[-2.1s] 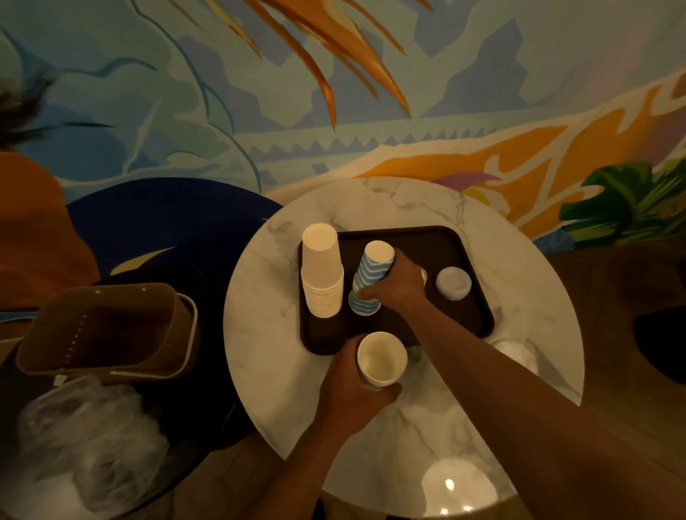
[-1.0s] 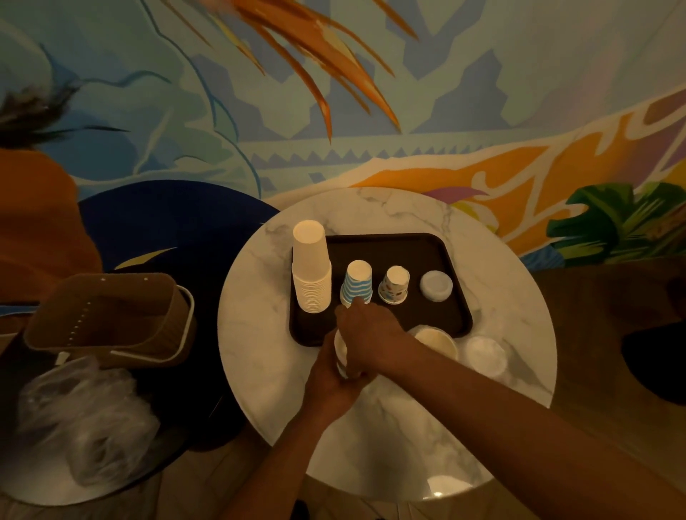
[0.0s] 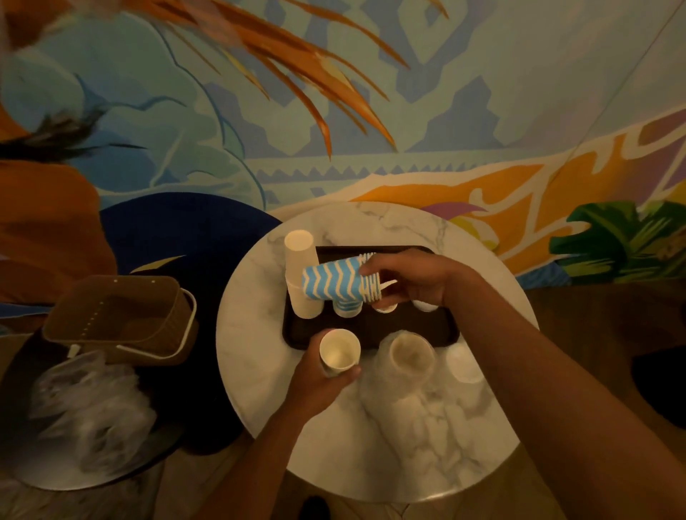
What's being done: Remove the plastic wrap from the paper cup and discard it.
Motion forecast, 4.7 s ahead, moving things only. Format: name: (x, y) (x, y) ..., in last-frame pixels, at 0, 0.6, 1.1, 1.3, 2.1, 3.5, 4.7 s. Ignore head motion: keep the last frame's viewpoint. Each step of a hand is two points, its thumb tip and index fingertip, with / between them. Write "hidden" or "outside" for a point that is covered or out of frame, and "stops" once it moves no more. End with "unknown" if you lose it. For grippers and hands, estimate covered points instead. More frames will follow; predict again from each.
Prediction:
blue striped paper cups: (341, 280) (358, 238) (368, 240) (362, 245) (348, 284) stops
right hand: (359, 276)/(361, 279) (365, 243)/(351, 251) (343, 252)/(360, 244) (337, 257)/(361, 248) (339, 292)/(366, 261) (344, 365)/(322, 326) (378, 241)/(370, 238)

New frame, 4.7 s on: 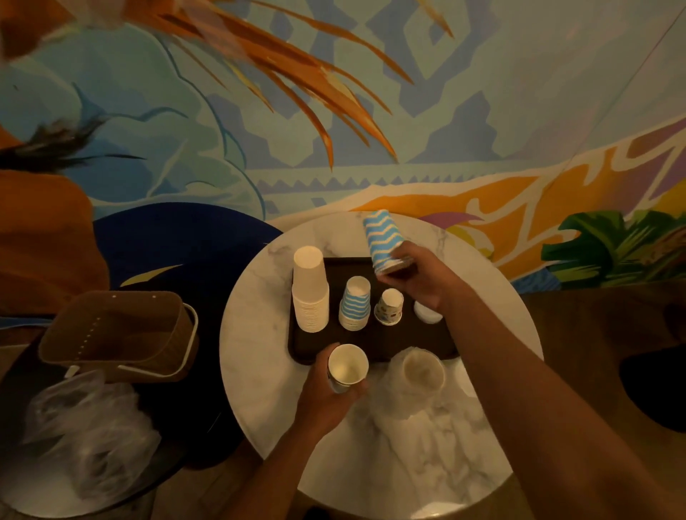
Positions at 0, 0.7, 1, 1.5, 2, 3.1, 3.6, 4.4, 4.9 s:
stack of blue striped paper cups: (346, 368) (346, 367) (348, 367) (347, 365) (340, 363) (342, 367) (347, 374) (352, 370) (346, 341)
blue striped paper cups: (385, 242) (370, 256) (363, 273) (355, 296) (353, 296) (353, 296) (353, 296) hidden hidden
blue striped paper cups: hidden hidden hidden hidden hidden (357, 327) (376, 249) (364, 267) (357, 290)
left hand: (369, 385)/(340, 345) (368, 385)/(340, 346) (369, 383)/(342, 346) (368, 381)/(339, 346) (365, 374)/(334, 342) (359, 374)/(336, 347) (367, 394)/(336, 349) (370, 389)/(341, 356) (366, 357)/(332, 332)
right hand: (390, 259)/(380, 255) (348, 268)/(378, 256) (340, 292)/(372, 268) (353, 302)/(379, 277) (336, 368)/(340, 337) (360, 322)/(362, 305) (377, 280)/(372, 264) (345, 288)/(376, 262) (350, 296)/(371, 270)

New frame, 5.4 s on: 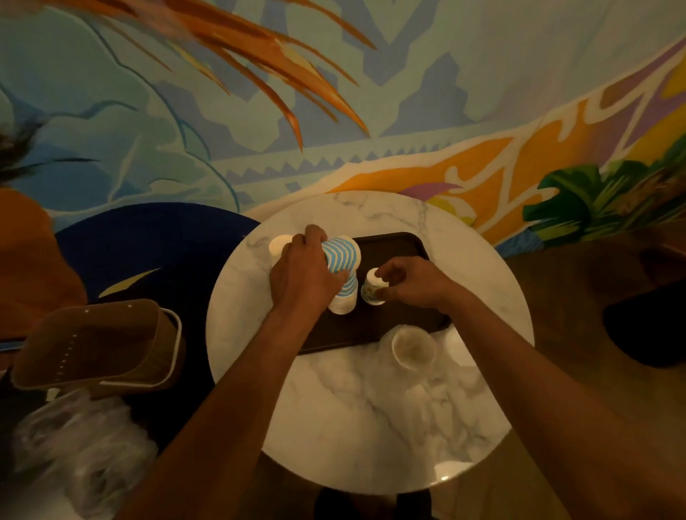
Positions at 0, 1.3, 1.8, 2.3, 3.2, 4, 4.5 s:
stack of blue striped paper cups: (339, 255) (341, 270) stops
clear plastic wrap: (403, 359) (398, 352) (404, 356) (400, 357) (393, 351) (394, 373) (403, 374)
left hand: (347, 273)/(323, 240) (397, 360)/(391, 314) (380, 352)/(378, 349) (380, 366)/(379, 364) (426, 389)/(391, 344) (385, 382)/(372, 385) (426, 402)/(382, 350)
right hand: (376, 296)/(377, 277) (423, 345)/(424, 340) (439, 332)/(430, 331) (434, 344)/(423, 329) (431, 371)/(398, 307) (431, 347)/(411, 318) (422, 358)/(402, 332)

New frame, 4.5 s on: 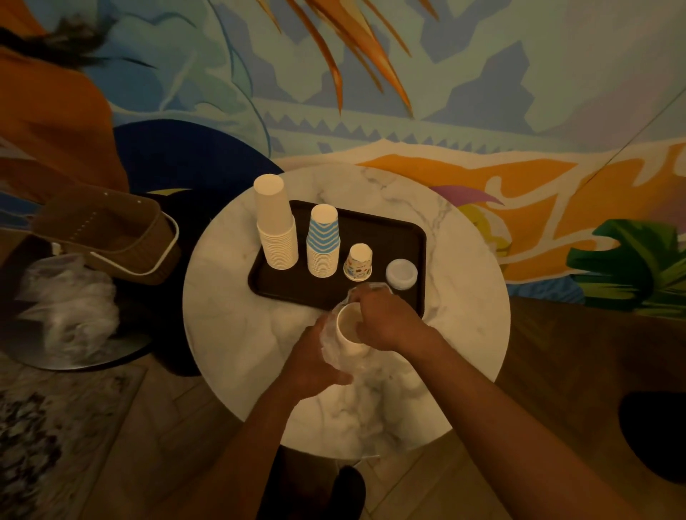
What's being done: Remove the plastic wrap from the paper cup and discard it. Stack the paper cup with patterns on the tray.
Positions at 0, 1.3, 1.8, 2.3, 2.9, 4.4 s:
clear plastic wrap: (337, 343) (187, 305) (78, 275) (99, 283) (121, 303) (121, 303)
stack of patterned paper cups: (353, 327) (257, 298) (227, 288) (237, 287) (258, 289) (308, 339)
left hand: (349, 378)/(331, 317) (136, 311)/(141, 315) (28, 294)/(13, 274) (89, 301)/(52, 283) (254, 316)/(230, 242) (349, 313)/(343, 299)
right hand: (354, 333)/(348, 303) (269, 294)/(265, 287) (230, 281)/(235, 275) (243, 283)/(244, 273) (261, 288)/(265, 280) (340, 289)/(344, 284)

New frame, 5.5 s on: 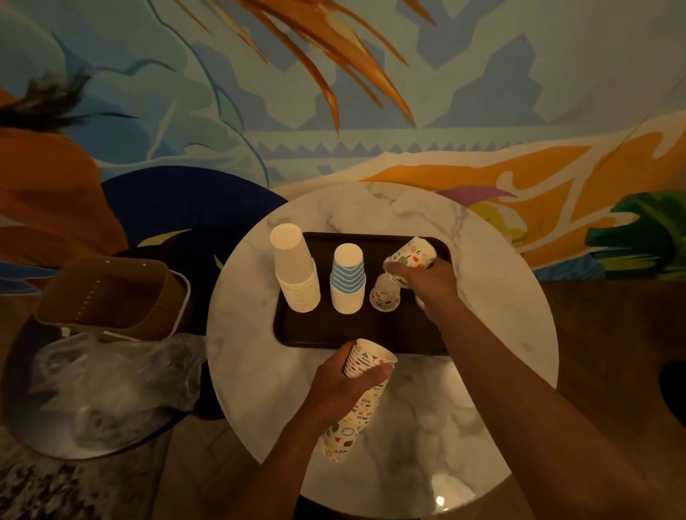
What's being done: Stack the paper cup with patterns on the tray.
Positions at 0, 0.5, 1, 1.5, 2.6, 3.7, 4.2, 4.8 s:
stack of patterned paper cups: (357, 401) (344, 400) (352, 392) (350, 411) (336, 427) (348, 406) (367, 396) (377, 419)
small patterned paper cups: (411, 259) (388, 282) (385, 287) (385, 293) (385, 293) hidden hidden hidden
small patterned paper cups: hidden hidden hidden hidden (432, 261) (389, 279) (388, 289) (388, 289)
left hand: (387, 364)/(372, 350) (373, 366)/(361, 350) (386, 367)/(376, 356) (399, 403)/(386, 373) (382, 391)/(364, 376) (388, 362)/(368, 361) (397, 343)/(392, 357) (411, 360)/(415, 378)
right hand: (382, 263)/(410, 257) (369, 289)/(396, 269) (371, 302)/(384, 303) (377, 385)/(373, 363) (411, 270)/(428, 270) (372, 290)/(402, 264) (408, 298)/(408, 288) (422, 390)/(387, 358)

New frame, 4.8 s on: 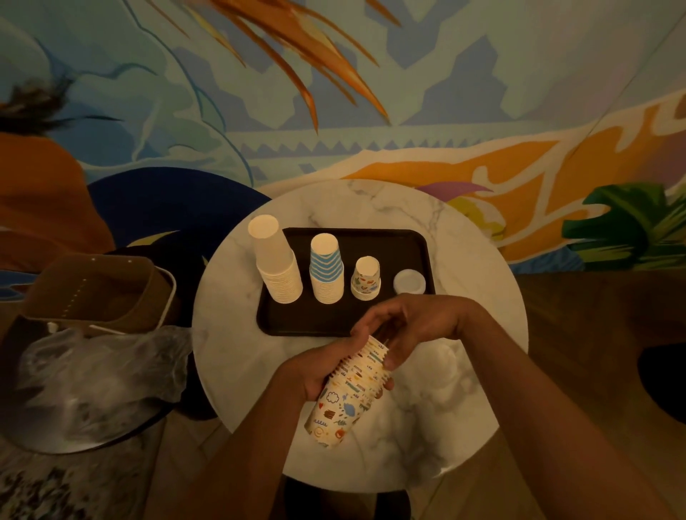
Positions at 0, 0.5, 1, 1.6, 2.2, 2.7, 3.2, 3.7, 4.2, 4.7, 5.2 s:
stack of patterned paper cups: (348, 391) (356, 377) (343, 375) (323, 363) (323, 344) (314, 341) (320, 340) (338, 364) (370, 385) (361, 387) (323, 377)
small patterned paper cups: hidden hidden (384, 326) (404, 260) (381, 237) (368, 269) (365, 275) stops
small patterned paper cups: hidden hidden hidden hidden hidden hidden hidden hidden (401, 340) (397, 338) (399, 219)
left hand: (378, 334)/(387, 355) (383, 339)/(393, 357) (371, 337)/(382, 357) (352, 325)/(358, 345) (341, 305)/(346, 323) (328, 304)/(333, 312) (336, 302)/(342, 319) (360, 325)/(372, 342) (392, 343)/(403, 356) (389, 347)/(395, 363) (344, 329)/(360, 347)
right hand: (389, 363)/(358, 335) (400, 349)/(367, 321) (397, 336)/(375, 314) (395, 273)/(410, 266) (357, 248)/(393, 239) (348, 270)/(383, 251) (339, 275)/(342, 258) (380, 353)/(339, 313) (420, 359)/(381, 323) (417, 367)/(390, 333) (385, 239)/(403, 220)

